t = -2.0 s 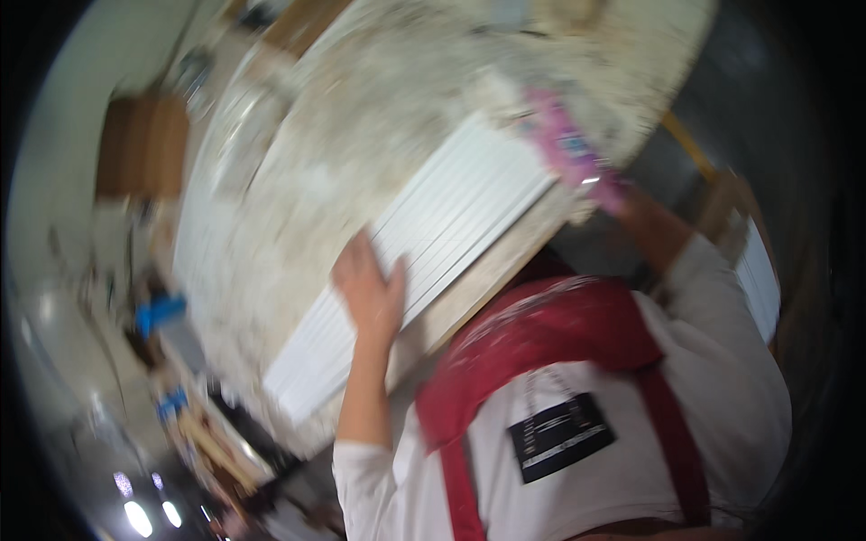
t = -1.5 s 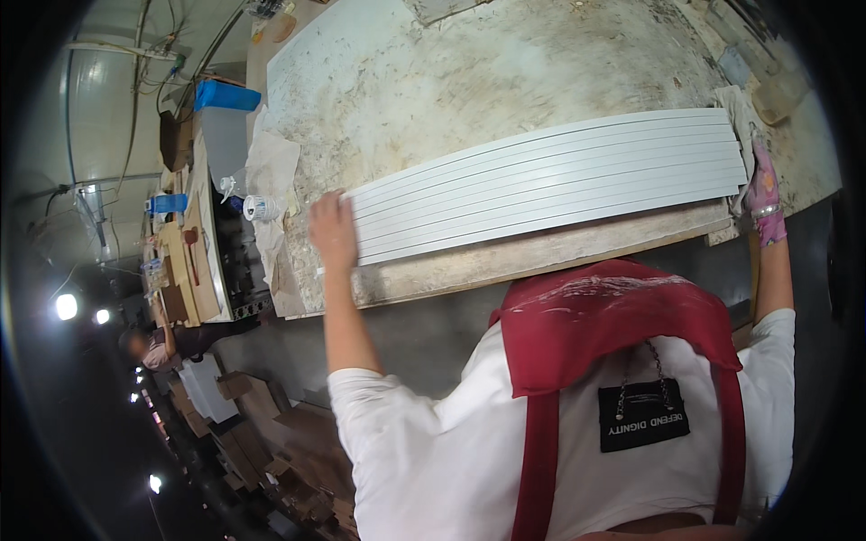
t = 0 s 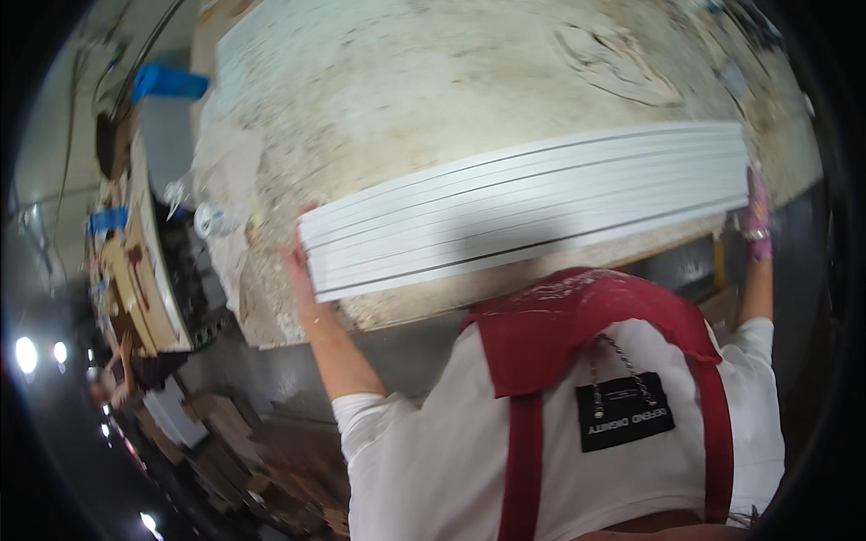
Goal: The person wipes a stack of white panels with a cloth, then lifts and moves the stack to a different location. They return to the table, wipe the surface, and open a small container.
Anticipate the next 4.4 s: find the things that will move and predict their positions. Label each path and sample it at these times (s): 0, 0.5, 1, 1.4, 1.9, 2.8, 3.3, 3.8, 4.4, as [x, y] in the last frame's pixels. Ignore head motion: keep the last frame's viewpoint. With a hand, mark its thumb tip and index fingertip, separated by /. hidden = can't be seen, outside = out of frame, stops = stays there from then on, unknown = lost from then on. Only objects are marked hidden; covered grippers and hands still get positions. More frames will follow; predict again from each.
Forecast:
stack of long white panels: [528, 203] [577, 186] [563, 157] [590, 158] [577, 167] [580, 211] [590, 205] [591, 194] [592, 207]
left hand: [275, 243]/[307, 209] [272, 240]/[288, 224] [334, 179]/[321, 156] [257, 194]/[269, 195] [291, 243]/[290, 238] [300, 283]/[304, 281] [294, 305]/[301, 286] [297, 295]/[303, 279] [306, 314]/[309, 294]
right hand: [746, 185]/[749, 165] [741, 168]/[735, 154] [733, 183]/[728, 169] [742, 166]/[735, 168] [710, 180]/[708, 142] [748, 205]/[740, 177] [749, 204]/[736, 181] [723, 191]/[726, 171] [729, 206]/[728, 186]

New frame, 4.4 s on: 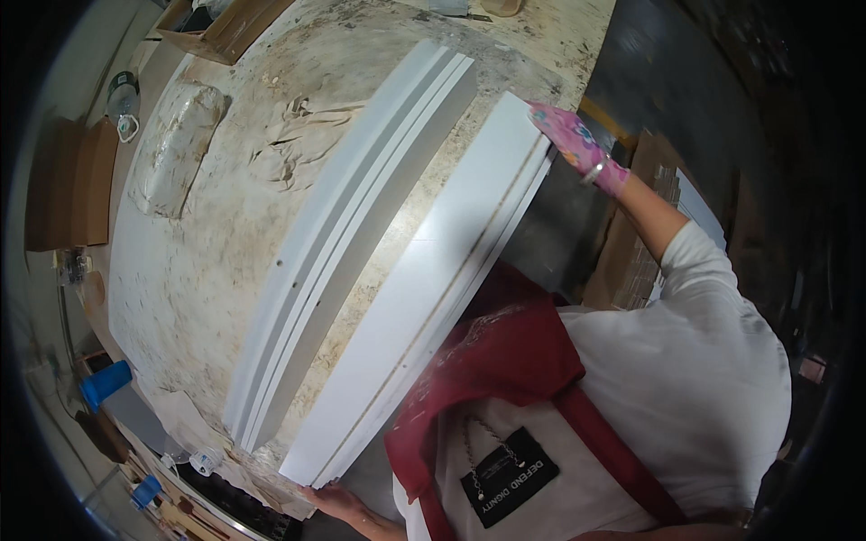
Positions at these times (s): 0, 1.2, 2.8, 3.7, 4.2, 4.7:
stack of long white panels: [399, 277] [394, 266] [404, 356] [416, 281] [438, 310] [441, 277]
left hand: [303, 486]/[298, 469] [330, 350]/[282, 304] [380, 422]/[372, 415] [352, 471]/[282, 437] [289, 504]/[294, 477] [305, 373]/[311, 354]
right hand: [537, 125]/[521, 106] [545, 135]/[529, 122] [546, 253]/[465, 190] [554, 35]/[538, 25] [558, 108]/[535, 103] [542, 106]/[525, 108]

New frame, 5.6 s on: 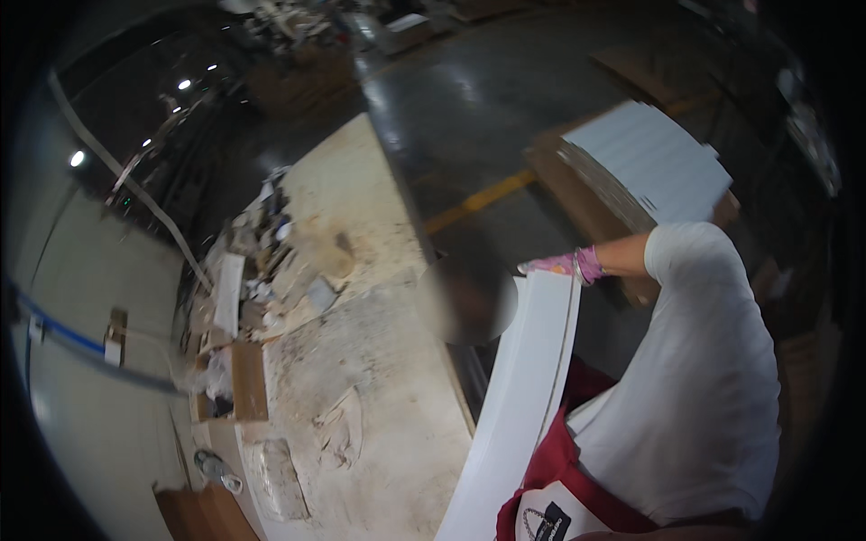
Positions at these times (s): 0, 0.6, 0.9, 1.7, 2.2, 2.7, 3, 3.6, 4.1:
stack of long white panels: [514, 413] [594, 226] [590, 177] [548, 103] [528, 91] [530, 105] [543, 128] [559, 133] [566, 135]
left hand: [460, 492]/[458, 486] [351, 367]/[336, 365] [361, 203]/[386, 211] [432, 88]/[446, 101] [417, 105]/[427, 118] [420, 127]/[427, 142] [435, 156]/[444, 169] [469, 169]/[478, 182] [479, 168]/[490, 179]
right hand: [517, 267]/[519, 288] [676, 171]/[667, 184] [716, 183]/[705, 184] [686, 143]/[676, 152] [632, 97]/[631, 112] [596, 110]/[598, 117] [603, 126]/[604, 132] [601, 122]/[602, 125] [610, 119]/[609, 121]

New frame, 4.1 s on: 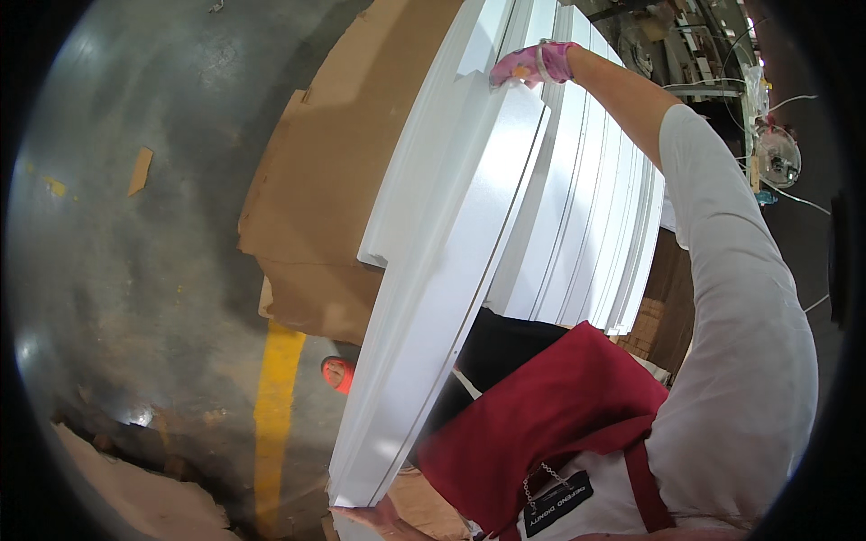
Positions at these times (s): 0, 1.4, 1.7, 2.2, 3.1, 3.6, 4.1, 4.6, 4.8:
stack of long white panels: [436, 284] [494, 139] [513, 104] [522, 83] [614, 126] [573, 139] [592, 144] [604, 132] [587, 103]
left hand: [329, 509]/[334, 475] [400, 310]/[394, 295] [438, 218]/[378, 169] [484, 142]/[470, 70] [599, 163]/[556, 108] [472, 134]/[464, 69] [507, 152]/[507, 103] [550, 112]/[509, 125] [518, 88]/[475, 96]
right hand: [504, 76]/[490, 74] [432, 114]/[429, 87] [467, 354]/[480, 305] [435, 306]/[411, 302] [513, 312]/[508, 285] [550, 302]/[541, 276] [553, 303]/[542, 275] [547, 309]/[534, 280] [525, 311]/[508, 283]

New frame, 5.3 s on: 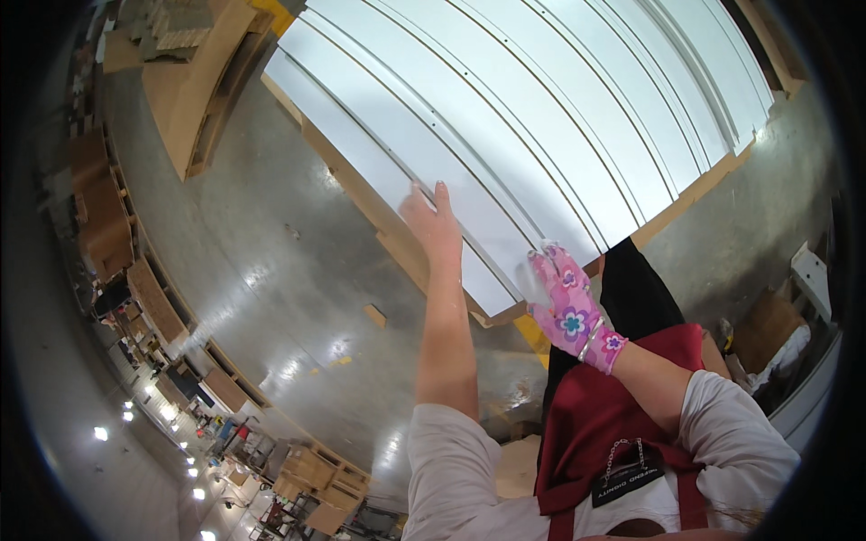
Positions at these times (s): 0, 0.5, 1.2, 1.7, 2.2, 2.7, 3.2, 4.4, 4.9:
stack of long white panels: [399, 162] [408, 169] [411, 174] [420, 170] [458, 191] [426, 139] stops
left hand: [437, 185]/[414, 187] [475, 166]/[416, 170] [427, 187]/[374, 177] [408, 173]/[371, 179] [382, 183]/[402, 176] [404, 227]/[427, 210] [474, 248]/[495, 236] [513, 322]/[508, 309] [473, 390]/[477, 382]
right hand: [536, 306]/[537, 257] [545, 299]/[540, 287] [536, 366]/[539, 363] [544, 293]/[540, 295] [547, 291]/[541, 289] [549, 308]/[548, 306] [550, 332]/[543, 329] [560, 374]/[561, 377] [708, 353]/[708, 350]

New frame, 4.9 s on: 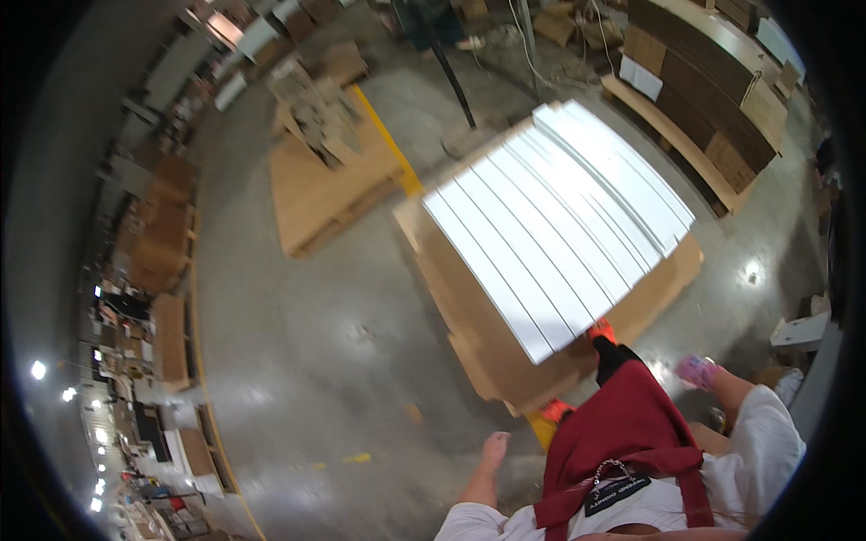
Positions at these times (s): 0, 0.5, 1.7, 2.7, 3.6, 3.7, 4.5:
left hand: [506, 433]/[507, 433] [498, 392]/[494, 393] [627, 371]/[622, 367] [698, 364]/[696, 368] unknown
right hand: [681, 381]/[680, 380] [667, 417]/[666, 416] [669, 507]/[666, 504] unknown

